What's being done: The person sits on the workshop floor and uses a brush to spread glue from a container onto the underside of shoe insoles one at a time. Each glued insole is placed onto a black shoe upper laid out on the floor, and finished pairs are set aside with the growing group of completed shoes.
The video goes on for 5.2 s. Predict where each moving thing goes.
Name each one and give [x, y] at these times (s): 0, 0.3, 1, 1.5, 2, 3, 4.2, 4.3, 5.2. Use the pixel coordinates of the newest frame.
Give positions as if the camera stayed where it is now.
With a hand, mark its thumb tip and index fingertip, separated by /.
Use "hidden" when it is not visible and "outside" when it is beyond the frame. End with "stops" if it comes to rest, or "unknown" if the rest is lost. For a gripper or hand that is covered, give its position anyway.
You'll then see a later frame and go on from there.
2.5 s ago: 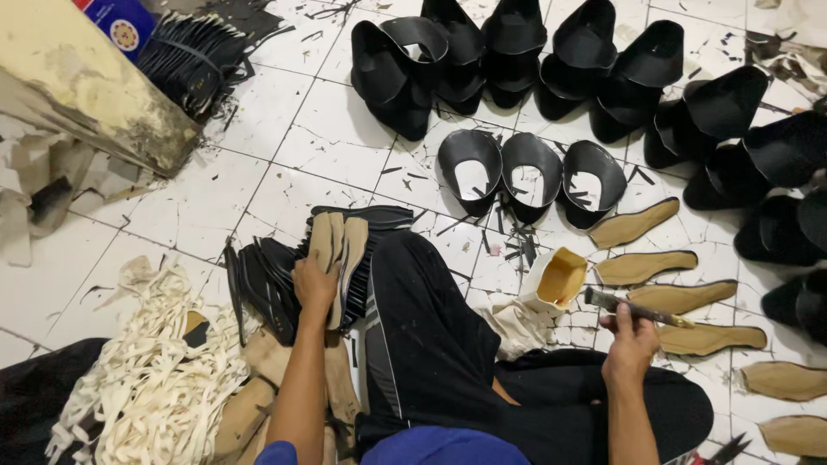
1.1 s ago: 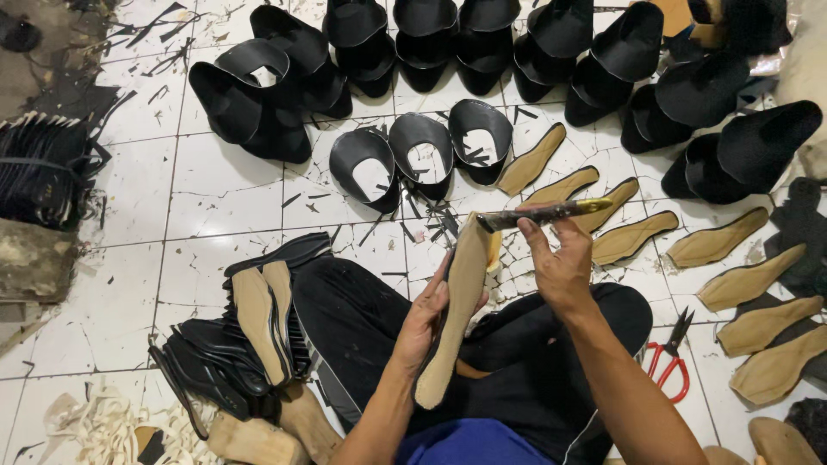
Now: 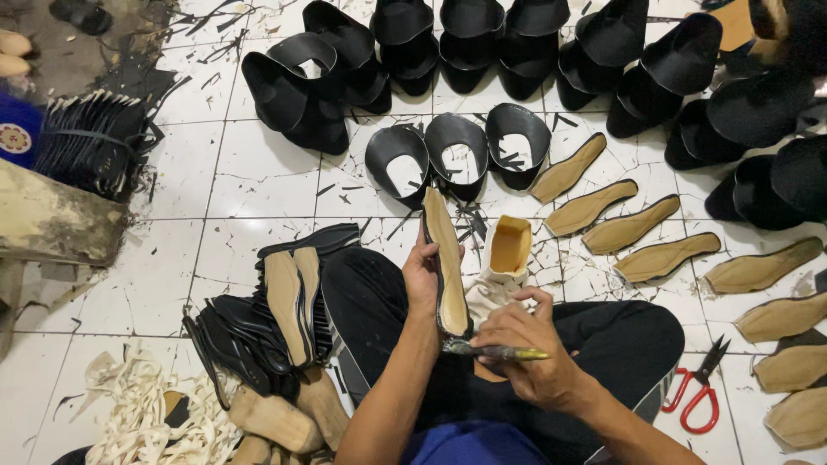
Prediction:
glue brush: [498, 351] [520, 312] [616, 216] [563, 225] [557, 223] [602, 177] [554, 215] [548, 246] [662, 225]
tan insole with black edge: [445, 262] [448, 244] [437, 238] [445, 284] [454, 271] [512, 250] [501, 233] [486, 226] [516, 136]
left hand: [433, 245]/[430, 211] [433, 228]/[438, 199] [403, 212]/[442, 176] [424, 263]/[456, 235] [433, 247]/[471, 228] [495, 225]/[526, 196] [482, 204]/[516, 198] [470, 202]/[502, 191] [501, 113]/[520, 110]
right hand: [478, 356]/[475, 342] [495, 317]/[493, 308] [598, 224]/[591, 217] [558, 229]/[562, 224] [556, 231]/[561, 225] [580, 184]/[576, 177] [539, 217]/[542, 207] [531, 247]/[533, 237] [646, 224]/[644, 222]

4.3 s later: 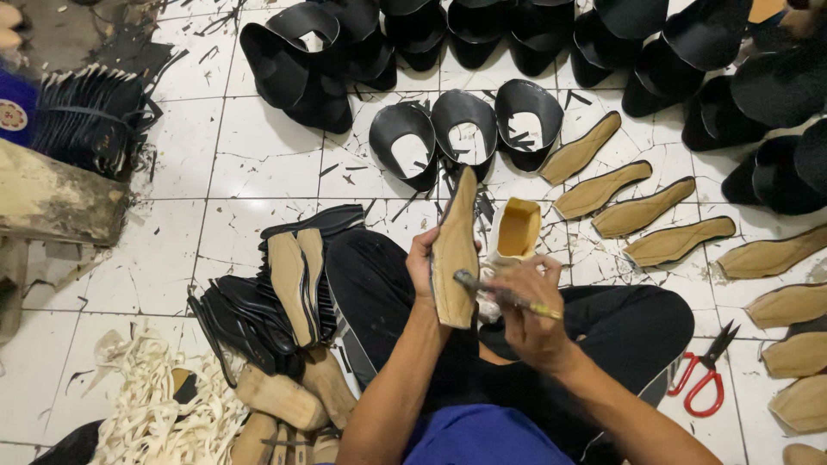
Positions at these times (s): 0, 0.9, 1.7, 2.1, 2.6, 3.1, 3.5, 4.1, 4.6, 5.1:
glue brush: [507, 296] [645, 250] [630, 244] [633, 251] [631, 256] [538, 224] [552, 216] [617, 181] [554, 246] [535, 307]
tan insole with black edge: [456, 251] [501, 143] [562, 107] [557, 113] stops
tan insole with black edge: [289, 285] [289, 285] [289, 285] [289, 285] [299, 266] [320, 273] [396, 294] [493, 287] [495, 258] [468, 235]
left hand: [434, 232]/[469, 220] [480, 123]/[501, 119] [547, 90]/[541, 80] [374, 187]/[371, 173] [308, 274]/[280, 267] [312, 276]/[289, 255] [378, 279]/[392, 251] [493, 255]/[510, 226] [481, 222]/[513, 199] [463, 215]/[470, 182]
right hand: [489, 296]/[490, 286] [629, 249]/[628, 245] [616, 244]/[617, 239] [620, 250]/[624, 242] [616, 255]/[617, 252] [531, 230]/[534, 222] [544, 232]/[553, 226] [594, 188]/[592, 180] [537, 258]/[535, 246] [522, 304]/[521, 292]

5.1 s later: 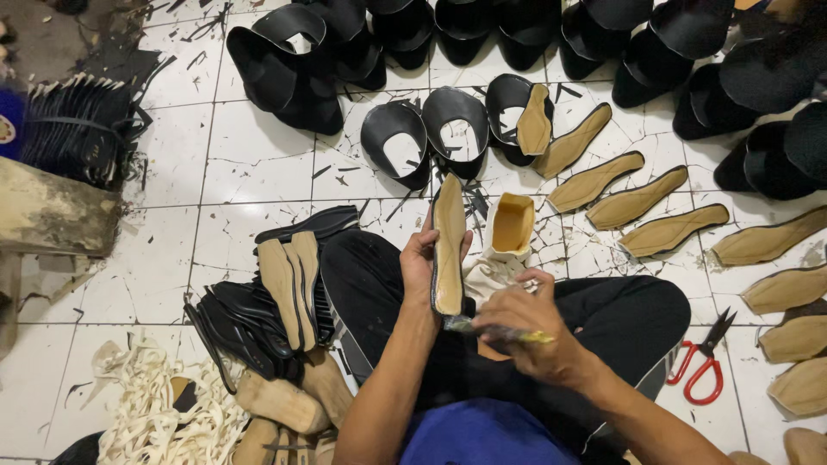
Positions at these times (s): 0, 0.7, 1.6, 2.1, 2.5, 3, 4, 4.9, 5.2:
glue brush: [499, 331] [521, 228] [546, 207] [495, 292] [508, 278] [493, 334] [613, 218] [621, 238] [630, 247]
tan insole with black edge: [448, 244] [390, 212] [464, 295] [467, 267] [465, 261] [454, 252] [449, 221] [494, 117] [493, 122]
left hand: [433, 234]/[441, 200] [352, 248]/[391, 207] [441, 292]/[476, 243] [445, 252]/[470, 215] [442, 252]/[469, 215] [428, 238]/[452, 200] [431, 207]/[450, 182] [501, 90]/[498, 82] [405, 135]/[404, 115]
right hand: [486, 327]/[485, 316] [517, 234]/[520, 226] [525, 218]/[522, 212] [479, 307]/[476, 295] [492, 283]/[491, 276] [476, 334]/[472, 325] [594, 221]/[593, 215] [608, 237]/[611, 237] [616, 245]/[619, 247]

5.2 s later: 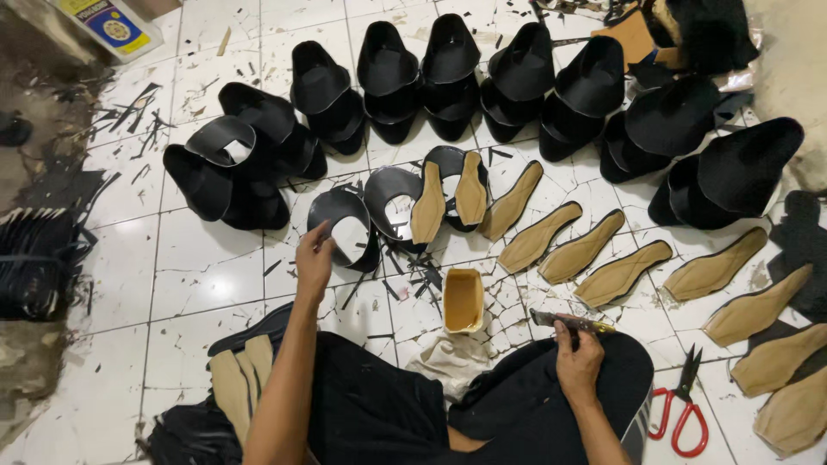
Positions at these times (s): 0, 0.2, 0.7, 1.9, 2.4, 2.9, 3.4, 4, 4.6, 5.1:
glue brush: [571, 322] [569, 327] [565, 335] [459, 312] [485, 316] [450, 349] [420, 442] [435, 426] [457, 312] [476, 330]
tan insole with black edge: [230, 394] [230, 394] [235, 388] [353, 409] [410, 387] [423, 378] [406, 340] [392, 324] [308, 380] [374, 382]
left hand: [331, 242]/[329, 222] [250, 336]/[242, 321] [245, 407]/[213, 399] [301, 420]/[324, 388] [373, 395]/[388, 348] [386, 375]/[413, 340] [379, 352]/[381, 308] [363, 332]/[375, 305] [252, 408]/[282, 355] [327, 391]/[365, 347]
right hand: [557, 322]/[562, 322] [557, 328]/[561, 324] [553, 337]/[557, 331] [454, 321]/[461, 313] [467, 330]/[466, 319] [434, 365]/[430, 355] [409, 447]/[402, 439] [422, 422]/[414, 415] [453, 321]/[453, 312] [471, 333]/[472, 324]

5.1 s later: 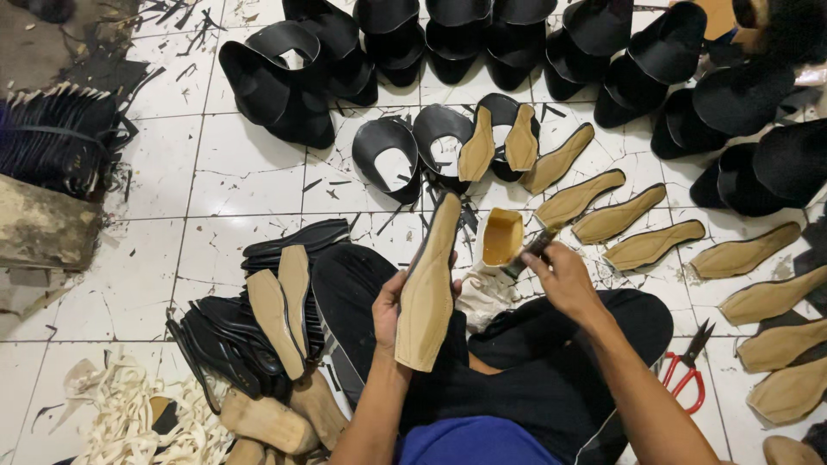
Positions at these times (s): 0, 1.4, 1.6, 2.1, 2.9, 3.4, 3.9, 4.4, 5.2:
glue brush: [530, 253] [501, 291] [495, 289] [508, 296] [596, 260] [571, 274] [542, 250] [520, 230] [538, 241]
tan insole with black edge: [428, 284] [458, 272] [453, 266] [428, 204] [442, 132] [436, 147] stops
tan insole with black edge: [274, 322] [274, 322] [274, 322] [274, 322] [274, 322] [278, 297] [288, 310] [351, 320] [470, 298]
left hand: [399, 272]/[434, 244] [434, 256]/[465, 229] [426, 247]/[460, 231] [402, 198]/[424, 185] [427, 125]/[422, 119] [282, 271]/[270, 264] [282, 295]/[254, 281] [316, 301]/[341, 273] [450, 267]/[482, 242]
right hand: [525, 255]/[526, 249] [481, 297]/[481, 285] [484, 287]/[482, 276] [489, 298]/[489, 288] [578, 261]/[576, 258] [550, 277]/[549, 272] [530, 255]/[531, 246] [514, 244]/[518, 239] [517, 250]/[513, 241]

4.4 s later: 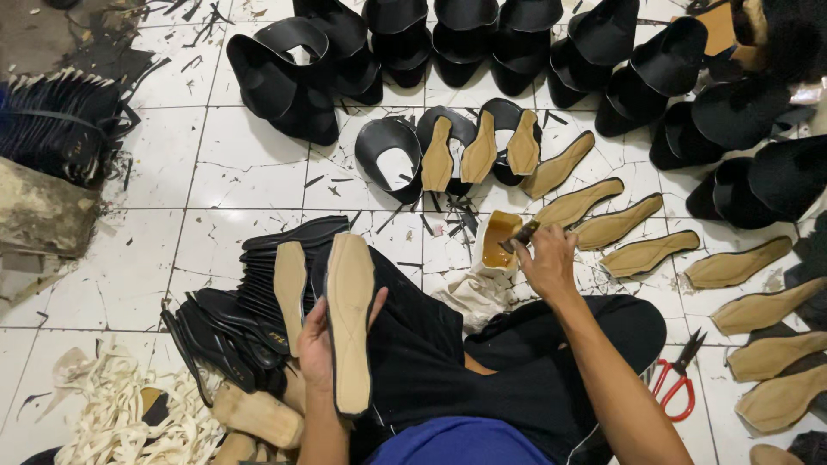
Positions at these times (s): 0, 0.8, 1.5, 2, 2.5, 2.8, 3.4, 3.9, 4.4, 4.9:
glue brush: [521, 236] [540, 247] [483, 367] [497, 311] [508, 239] [521, 243] [572, 212] [503, 298] [525, 259] [503, 320]
tan insole with black edge: [349, 320] [470, 303] [444, 274] [436, 247] [372, 242] [406, 283] [462, 298] [466, 265] [464, 262] [435, 241]
left hand: [317, 299]/[344, 272] [453, 270]/[484, 246] [430, 252]/[447, 232] [415, 231]/[438, 217] [350, 269]/[387, 223] [379, 271]/[404, 241] [446, 297]/[483, 255] [441, 248]/[478, 223] [445, 256]/[476, 219] [415, 231]/[444, 207]
right hand: [514, 250]/[518, 245] [520, 255]/[516, 246] [480, 359]/[467, 346] [488, 316]/[483, 308] [500, 247]/[501, 240] [514, 252]/[522, 250] [548, 220]/[544, 213] [485, 307]/[482, 297] [506, 259]/[507, 251] [483, 308]/[482, 297]

